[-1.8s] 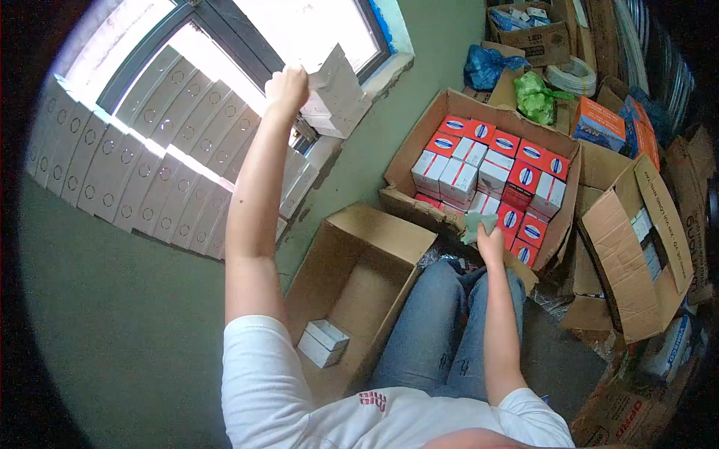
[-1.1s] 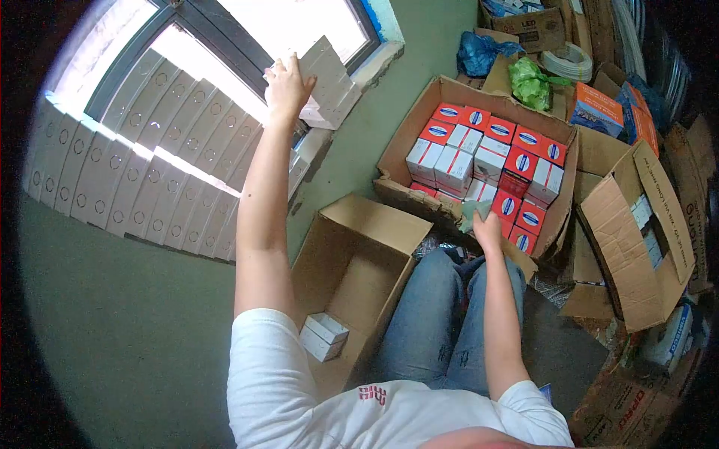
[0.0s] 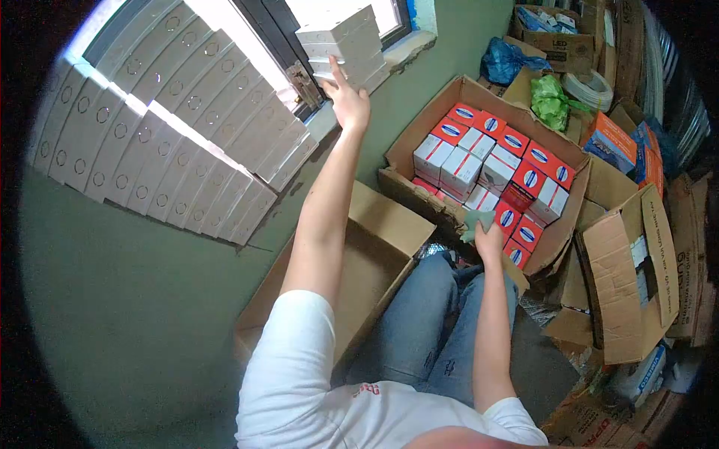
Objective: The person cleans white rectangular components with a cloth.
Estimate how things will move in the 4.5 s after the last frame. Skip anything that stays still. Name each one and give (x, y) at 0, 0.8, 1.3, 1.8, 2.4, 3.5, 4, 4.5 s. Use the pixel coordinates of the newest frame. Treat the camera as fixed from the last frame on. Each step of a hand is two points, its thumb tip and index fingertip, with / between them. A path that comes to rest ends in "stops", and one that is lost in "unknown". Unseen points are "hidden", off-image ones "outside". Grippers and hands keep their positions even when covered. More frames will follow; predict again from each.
white plastic electrical box: hidden hidden (301, 323) (313, 309) (486, 161) (503, 189) (501, 192) (511, 188)
green cleaning cloth: (477, 223) (481, 223) (497, 219) (499, 223) (494, 192) (509, 191) (502, 189) (504, 195)
left hand: (362, 92)/(326, 60) (386, 86)/(344, 56) (317, 305)/(315, 292) (325, 308)/(319, 305) (476, 165)/(475, 168) (470, 176)/(486, 199) (469, 175)/(490, 196) (475, 175)/(491, 195)
right hand: (477, 222)/(481, 221) (481, 219)/(489, 214) (501, 220)/(506, 214) (501, 214)/(506, 216) (483, 197)/(495, 173) (515, 196)/(510, 178) (507, 192)/(506, 177) (517, 188)/(526, 181)

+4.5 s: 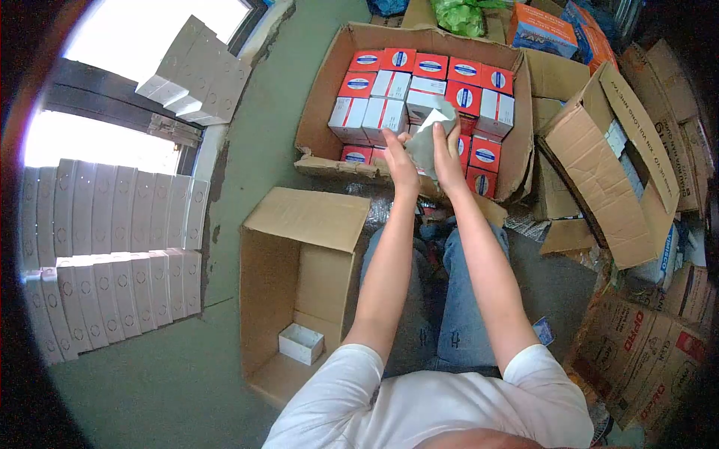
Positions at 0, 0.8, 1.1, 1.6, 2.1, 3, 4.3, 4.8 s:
white plastic electrical box: (427, 132) (434, 140) (428, 133) (426, 140) (429, 145) (435, 154) (433, 144) (417, 146)
green cleaning cloth: (430, 137) (458, 152) (444, 134) (436, 140) (454, 151) (458, 138) (475, 129) (428, 145)
left hand: (384, 131)/(414, 143) (409, 128)/(422, 139) (384, 131)/(409, 136) (385, 136)/(402, 147) (410, 134)/(412, 149) (405, 139)/(411, 158) (409, 133)/(420, 144) (393, 126)/(414, 140)
right hand: (440, 124)/(451, 109) (464, 122)/(447, 122) (432, 132)/(460, 115) (429, 127)/(447, 120) (450, 126)/(430, 134) (473, 132)/(452, 129) (499, 122)/(491, 113) (439, 138)/(433, 125)

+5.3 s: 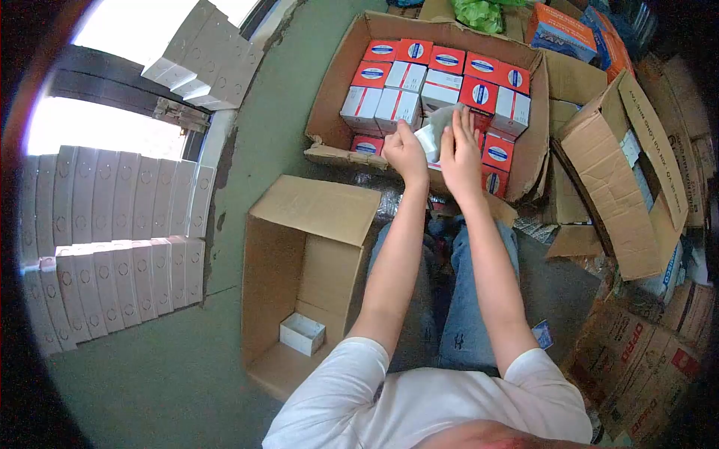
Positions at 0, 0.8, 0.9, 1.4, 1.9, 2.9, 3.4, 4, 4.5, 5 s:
white plastic electrical box: (430, 140) (421, 131) (426, 128) (433, 128) (437, 127) (423, 147) (433, 153) (421, 148) (423, 146) (427, 149)
green cleaning cloth: (444, 122) hidden hidden hidden hidden (447, 130) (445, 132) (423, 138) (445, 128) (443, 127)
left hand: (400, 122)/(414, 139) (452, 138)/(444, 155) (459, 143)/(447, 156) unknown
right hand: (448, 129)/(459, 110) (465, 126)/(439, 128) (467, 124)/(445, 127) (453, 129)/(446, 127) (456, 126)/(447, 127) (438, 144)/(462, 116) (441, 145)/(453, 142) (424, 160)/(431, 131) (436, 146)/(445, 119) (436, 143)/(445, 116)

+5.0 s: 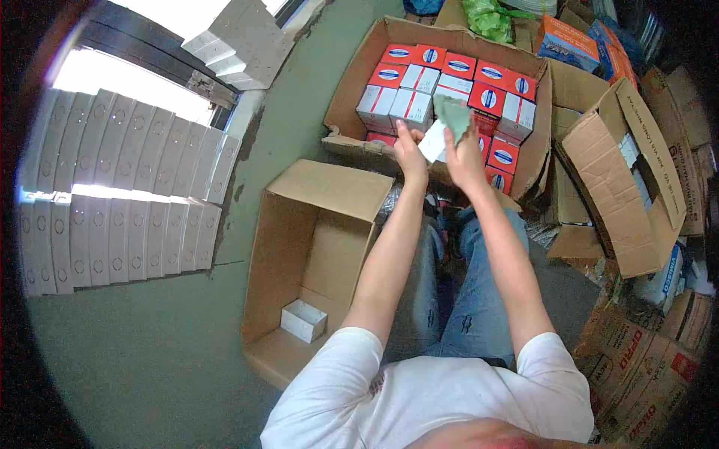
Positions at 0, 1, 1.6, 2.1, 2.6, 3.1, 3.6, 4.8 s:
white plastic electrical box: (438, 136) (435, 135) (438, 138) (431, 128) (430, 128) (433, 130) (436, 132) (449, 149)
green cleaning cloth: (453, 116) (445, 119) (462, 136) (434, 143) (445, 144) (450, 131) (451, 138) (462, 140)
left hand: (395, 122)/(425, 145) (386, 142)/(419, 126) (379, 141)/(411, 123) (374, 137)/(413, 124) (377, 141)/(410, 120) (381, 135)/(415, 117) (388, 130)/(423, 117) (413, 122)/(448, 130)
right hand: (447, 129)/(456, 107) (435, 138)/(440, 126) (474, 142)/(464, 134) (427, 151)/(443, 159) (438, 146)/(444, 133) (445, 137)/(447, 126) (450, 141)/(450, 127) (469, 134)/(469, 125)

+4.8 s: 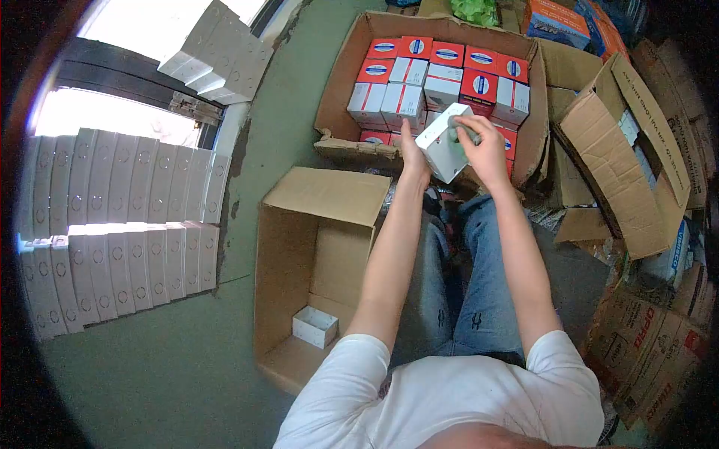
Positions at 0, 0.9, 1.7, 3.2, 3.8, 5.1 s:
white plastic electrical box: (445, 143) (428, 130) (449, 134) (435, 105) (462, 117) (450, 128)
green cleaning cloth: (457, 134) (444, 141) (480, 139) (437, 135) (444, 126) (450, 133)
left hand: (405, 119)/(441, 123) (381, 126)/(418, 117) (473, 165)/(463, 166) (429, 130)/(415, 113) (416, 120)/(438, 117) (419, 125)/(426, 121)
right hand: (464, 127)/(463, 117) (443, 146)/(439, 135) (475, 121)/(463, 120) (437, 143)/(442, 128) (437, 124)/(444, 115) (470, 116)/(465, 109)

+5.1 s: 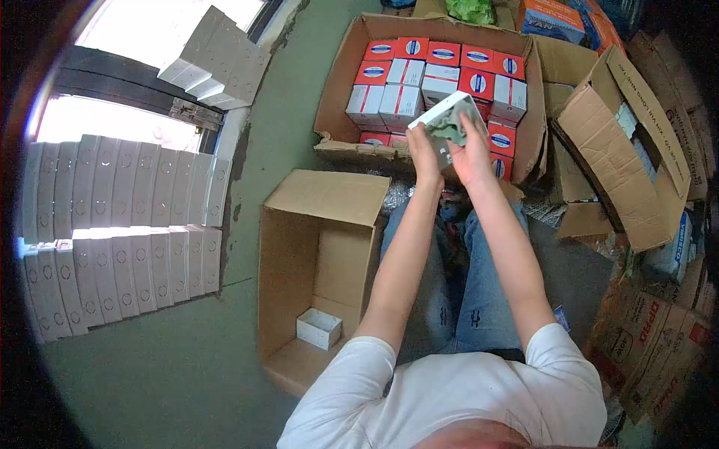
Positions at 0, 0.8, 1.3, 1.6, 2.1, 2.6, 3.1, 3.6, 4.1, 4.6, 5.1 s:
white plastic electrical box: (447, 127) (452, 129) (448, 128) (445, 127) (455, 132) (451, 136) (450, 132) (454, 122) (397, 120) (169, 8) (176, 33)
green cleaning cloth: (447, 131) (457, 131) (472, 116) (468, 116) (485, 117) (476, 133) (474, 137) (478, 125) (449, 122) (415, 142) (399, 149)
left hand: (416, 124)/(423, 121) (425, 125)/(431, 123) (415, 127)/(430, 121) (411, 128)/(426, 120) (426, 127)/(432, 121) (424, 130)/(427, 124) (422, 128)/(425, 123) (438, 131)/(427, 125) (374, 154)/(359, 118) (173, 24)/(165, 11) (180, 47)/(169, 37)
right hand: (466, 113)/(461, 107) (466, 117)/(463, 111) (468, 122)/(478, 108) (467, 123)/(475, 109) (480, 116)/(498, 94) (476, 124)/(482, 108) (475, 136)/(478, 123) (479, 129)/(478, 116) (452, 133)/(446, 104) (426, 153)/(421, 129) (406, 156)/(404, 139)

